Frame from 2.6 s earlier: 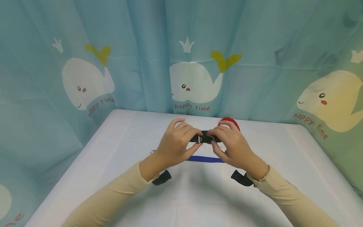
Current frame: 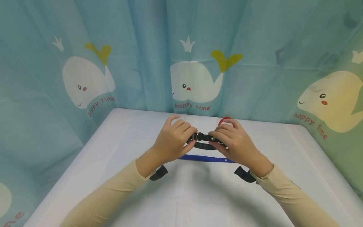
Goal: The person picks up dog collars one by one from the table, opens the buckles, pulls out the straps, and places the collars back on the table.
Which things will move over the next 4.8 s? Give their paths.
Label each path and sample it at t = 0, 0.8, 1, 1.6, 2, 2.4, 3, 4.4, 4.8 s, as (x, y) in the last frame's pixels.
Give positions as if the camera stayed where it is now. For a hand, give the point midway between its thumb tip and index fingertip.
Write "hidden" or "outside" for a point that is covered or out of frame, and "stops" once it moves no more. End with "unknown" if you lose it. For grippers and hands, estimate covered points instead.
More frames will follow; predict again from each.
black dog collar: hidden hidden hidden hidden hidden (205, 134) (205, 141) (205, 144) (205, 144)
red dog collar: (225, 120) (225, 120) (225, 120) (225, 120) (225, 120) (225, 120) (225, 120) (225, 120) (233, 125)
left hand: (194, 136) (197, 137) (199, 137) (198, 141) (181, 133) (163, 131) (164, 140) (204, 129) (221, 128)
right hand: (210, 139) (212, 138) (209, 140) (211, 140) (242, 133) (246, 139) (245, 148) (236, 131) (233, 133)

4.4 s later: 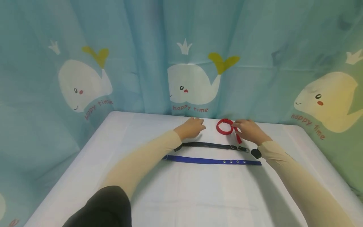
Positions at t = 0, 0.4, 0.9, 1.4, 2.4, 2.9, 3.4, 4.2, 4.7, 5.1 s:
left hand: (202, 131) (219, 130) (221, 131) (222, 130) (209, 130) (209, 127) (211, 128) (209, 127) (211, 127) (213, 130)
right hand: (234, 132) (231, 134) (231, 135) (231, 134) (223, 135) (223, 134) (220, 133) (224, 132) (221, 130) (219, 133)

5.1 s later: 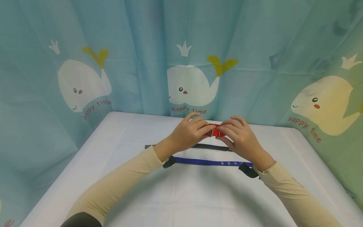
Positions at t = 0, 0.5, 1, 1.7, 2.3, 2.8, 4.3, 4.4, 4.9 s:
red dog collar: (214, 131) (212, 132) (209, 134) (205, 132) (207, 133) (205, 132) (205, 138) stops
left hand: (212, 131) (208, 134) (202, 136) (200, 135) (204, 135) (201, 135) (200, 139) stops
right hand: (218, 134) (214, 136) (215, 136) (212, 135) (212, 134) (213, 134) (210, 139) stops

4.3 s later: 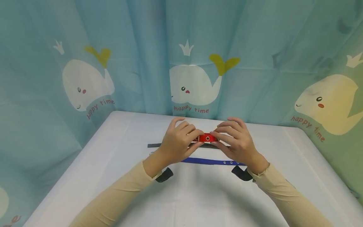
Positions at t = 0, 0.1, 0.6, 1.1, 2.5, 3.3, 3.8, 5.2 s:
red dog collar: (207, 137) (206, 138) (207, 139) (204, 137) (201, 136) stops
left hand: (202, 139) (203, 139) (202, 140) (201, 139) (200, 138) (200, 139) (197, 139) (199, 149)
right hand: (212, 138) (210, 138) (211, 141) (209, 140) (205, 141) (206, 142) (205, 141) (209, 140)

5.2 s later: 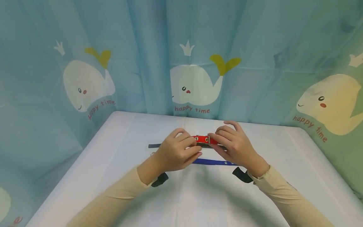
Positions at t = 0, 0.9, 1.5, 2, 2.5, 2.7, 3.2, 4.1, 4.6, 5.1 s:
left hand: (200, 150) (200, 138) (199, 139) (197, 140) (196, 141) (196, 139) (196, 139) (201, 143) (202, 144) (198, 141)
right hand: (210, 141) (203, 141) (207, 139) (207, 142) (204, 145) (204, 143) (204, 145) (207, 143) (208, 146) (209, 142)

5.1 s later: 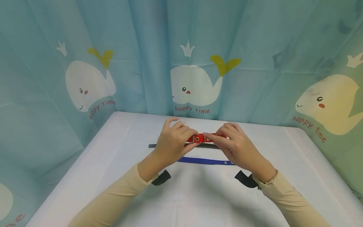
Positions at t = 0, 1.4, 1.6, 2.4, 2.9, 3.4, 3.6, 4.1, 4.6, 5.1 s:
red dog collar: (202, 138) (206, 144) (205, 145) (205, 144) (205, 146) (205, 150) (206, 145) (206, 148) (202, 144) (196, 136)
left hand: (198, 140) (200, 142) (201, 142) (200, 142) (202, 143) (200, 142) (196, 139) (204, 141) (200, 140) (192, 135)
right hand: (209, 141) (210, 143) (207, 144) (207, 145) (207, 145) (207, 144) (213, 141) (208, 144) (212, 140) (221, 144)

